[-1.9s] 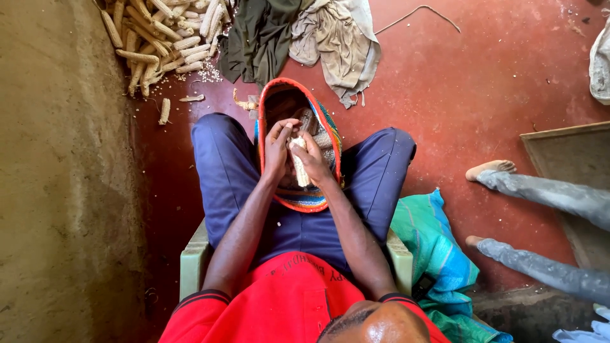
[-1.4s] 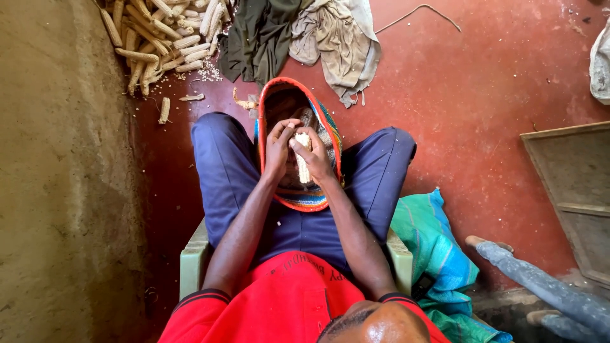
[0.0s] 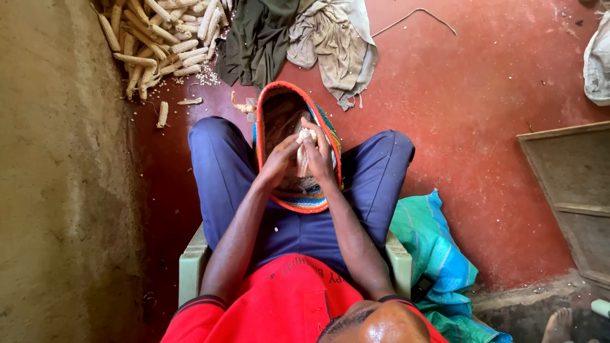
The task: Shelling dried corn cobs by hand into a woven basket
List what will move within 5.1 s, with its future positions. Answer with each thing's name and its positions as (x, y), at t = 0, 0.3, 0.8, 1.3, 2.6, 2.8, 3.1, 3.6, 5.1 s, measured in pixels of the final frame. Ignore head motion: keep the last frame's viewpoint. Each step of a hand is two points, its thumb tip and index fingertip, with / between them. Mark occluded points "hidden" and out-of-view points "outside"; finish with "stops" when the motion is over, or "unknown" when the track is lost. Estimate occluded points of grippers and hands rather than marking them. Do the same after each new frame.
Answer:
partly shelled white corn cob: (304, 152) (298, 157) (295, 156) (292, 157) (294, 154) (292, 155) (295, 154) (289, 153) (297, 156)
left hand: (301, 138)/(306, 133) (305, 144)/(303, 140) (307, 143)/(305, 136) (303, 142)/(298, 135) (300, 142)/(296, 129) (302, 141)/(297, 130) (302, 145)/(296, 126) (292, 137)/(289, 126) (287, 129)/(298, 120)
right hand: (305, 131)/(302, 123) (309, 129)/(298, 121) (308, 128)/(296, 125) (314, 128)/(301, 126) (306, 129)/(299, 127) (307, 130)/(299, 128) (307, 130)/(301, 130) (304, 131)/(299, 130) (292, 142)/(291, 132)

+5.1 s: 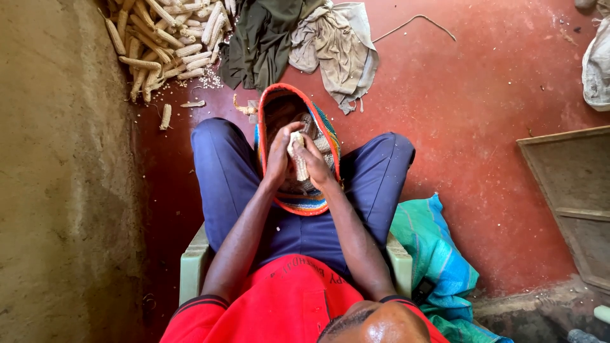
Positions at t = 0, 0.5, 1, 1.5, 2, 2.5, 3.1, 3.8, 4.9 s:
left hand: (289, 130)/(300, 121) (289, 130)/(301, 125) (289, 131)/(300, 127) (286, 130)/(300, 129) (286, 128)/(302, 128) (286, 128)/(299, 126) (306, 144)/(311, 138) (301, 139)/(304, 129) (302, 142)/(301, 132)
right hand: (294, 143)/(293, 133) (297, 139)/(292, 132) (293, 143)/(295, 137) (291, 143)/(293, 139) (289, 146)/(293, 139) (295, 141)/(295, 137) (314, 127)/(310, 119) (315, 132)/(306, 126) (312, 131)/(307, 127)

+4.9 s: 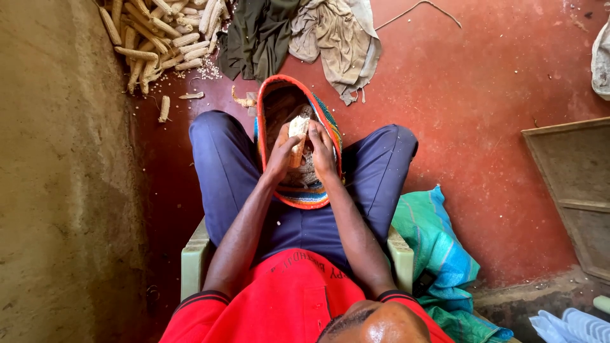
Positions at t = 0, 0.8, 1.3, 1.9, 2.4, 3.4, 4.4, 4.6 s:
left hand: (302, 135)/(301, 125) (289, 122)/(292, 112) (296, 126)/(304, 122) (293, 123)/(306, 117) (292, 122)/(306, 116) (303, 130)/(298, 123) (299, 134)/(298, 125) (303, 132)/(302, 129)
right hand: (313, 124)/(308, 119) (297, 130)/(296, 120) (298, 140)/(299, 128) (292, 145)/(295, 133) (290, 139)/(294, 131) (300, 126)/(309, 115) (310, 125)/(303, 121) (311, 125)/(304, 123)

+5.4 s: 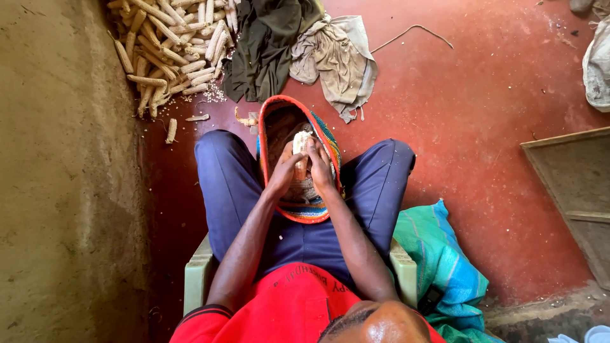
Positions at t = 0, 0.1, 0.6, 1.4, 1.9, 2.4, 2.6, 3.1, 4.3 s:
partly shelled white corn cob: (301, 154) (300, 154) (294, 152) (289, 151) (294, 151) (298, 152) (298, 151) (299, 150) (298, 156)
left hand: (307, 151)/(305, 143) (305, 151)/(302, 140) (300, 143)/(298, 139) (294, 141)/(291, 142) (300, 145)/(298, 139) (298, 152)/(296, 135) (299, 149)/(296, 136) (301, 154)/(296, 135) (293, 144)/(302, 142)
right hand: (311, 141)/(307, 138) (310, 141)/(307, 137) (312, 141)/(304, 143) (308, 141)/(299, 140) (308, 139)/(305, 136) (310, 140)/(307, 136) (309, 141)/(304, 139) (307, 140)/(302, 144) (292, 159)/(296, 137)

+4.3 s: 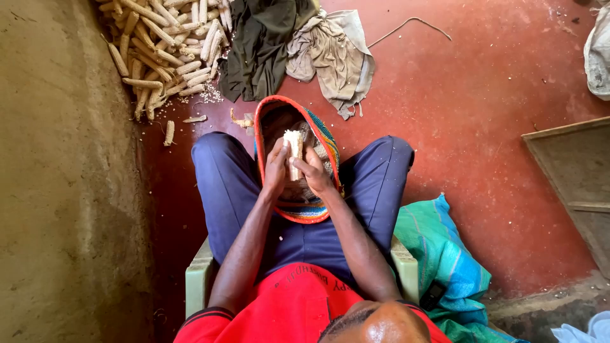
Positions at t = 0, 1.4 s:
right hand: (288, 159)/(292, 137) (286, 157)/(290, 150)

